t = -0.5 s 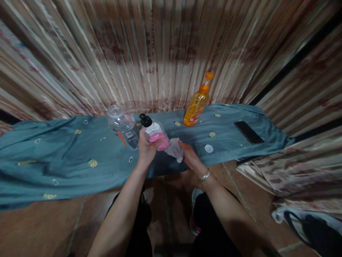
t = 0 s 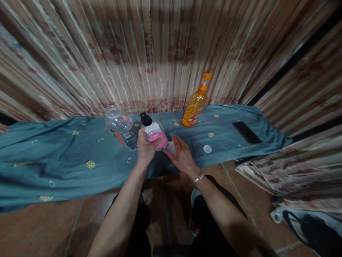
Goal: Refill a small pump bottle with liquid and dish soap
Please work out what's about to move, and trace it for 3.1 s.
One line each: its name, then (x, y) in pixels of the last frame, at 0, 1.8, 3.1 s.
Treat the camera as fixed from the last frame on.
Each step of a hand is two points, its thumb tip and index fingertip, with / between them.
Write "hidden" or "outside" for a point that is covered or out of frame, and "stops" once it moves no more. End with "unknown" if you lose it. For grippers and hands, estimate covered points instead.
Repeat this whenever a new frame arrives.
small pump bottle with pink label: (155, 133) (199, 120) hidden
left hand: (164, 136)/(148, 130) (195, 133)/(191, 121) (189, 144)/(182, 131)
right hand: (165, 152)/(169, 137) (195, 133)/(199, 124) unknown

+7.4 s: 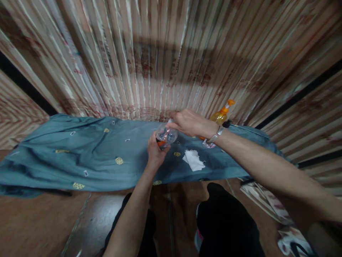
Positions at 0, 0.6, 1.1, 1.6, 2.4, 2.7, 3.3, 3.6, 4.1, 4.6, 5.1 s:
clear plastic drink bottle: hidden (175, 140) (183, 142) (182, 143) (182, 144) (178, 142) (182, 149) (181, 144) (179, 145) (179, 144) (183, 147)
white bottle cap: (170, 123) (178, 123) (187, 128) (185, 128) (181, 128) (177, 119) (187, 127) (176, 121) (172, 129) (178, 126) (185, 131)
white tissue: (193, 160) (187, 156) (199, 134) (192, 133) (197, 139) (189, 143) (197, 143) (194, 137) (190, 139) (190, 141) (197, 149)
right hand: (167, 124)/(172, 121) (190, 163)/(186, 152) (199, 133)/(192, 127) (191, 138)/(186, 127) (195, 133)/(185, 130) (187, 139)/(183, 133) (194, 135)/(185, 134) (194, 136)/(187, 129) (189, 137)/(179, 133) (190, 138)/(184, 133) (189, 136)/(183, 138)

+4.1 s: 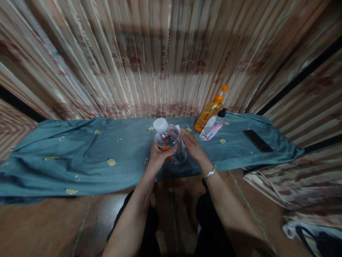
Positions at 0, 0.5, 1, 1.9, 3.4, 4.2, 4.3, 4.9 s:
clear plastic drink bottle: (170, 142) (170, 140) (174, 143) (161, 135) (166, 137) (171, 137) (172, 137) (159, 136)
white bottle cap: (160, 125) (167, 121) (175, 126) (158, 118) (163, 122) (168, 124) (171, 124) (135, 123)
white tissue: (179, 134) (180, 136) (187, 144) (175, 146) (177, 147) (180, 146) (180, 148) (181, 144)
left hand: (178, 149)/(166, 136) (176, 147)/(161, 133) (178, 152)/(166, 133) (172, 140)/(157, 131) (176, 146)/(162, 138) (179, 146)/(166, 135) (180, 146)/(167, 136) (164, 137)/(159, 137)
right hand: (179, 132)/(170, 128) (181, 133)/(175, 128) (180, 131)/(175, 134) (175, 141)/(171, 135) (178, 147)/(175, 136) (180, 149)/(179, 135) stops

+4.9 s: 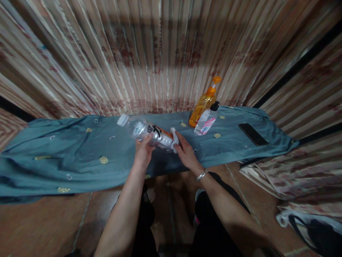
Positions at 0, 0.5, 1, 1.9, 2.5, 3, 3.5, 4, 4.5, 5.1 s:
clear plastic drink bottle: (150, 133) (147, 132) (154, 134) (140, 129) stops
white bottle cap: (123, 120) (114, 124) (129, 119) (134, 114) (134, 110) stops
white tissue: (174, 140) (170, 151) (182, 142) (184, 148) (165, 137) (197, 146) (183, 132) (177, 151) (168, 162) (177, 133)
left hand: (154, 133)/(150, 133) (147, 130)/(146, 131) (162, 137)/(156, 135) (153, 135)/(135, 127) (151, 137)/(137, 130) (151, 138)/(137, 131) (150, 140)/(133, 127) (146, 141)/(126, 128) (138, 141)/(117, 129) (135, 139)/(115, 128)
right hand: (174, 145)/(173, 132) (176, 140)/(170, 142) (180, 136)/(175, 136) (191, 154)/(182, 150) (167, 142)/(161, 140) (202, 154)/(195, 147) (185, 134)/(182, 133) (185, 157)/(175, 154) (173, 173)/(164, 170) (178, 139)/(174, 138)

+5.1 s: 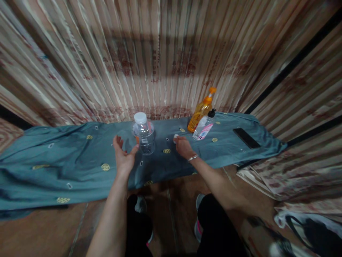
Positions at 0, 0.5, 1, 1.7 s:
white tissue: (176, 138) (166, 149) stops
left hand: (138, 145)/(117, 134) (136, 152)/(131, 150) unknown
right hand: (178, 144)/(174, 143) (171, 161)/(166, 151) unknown

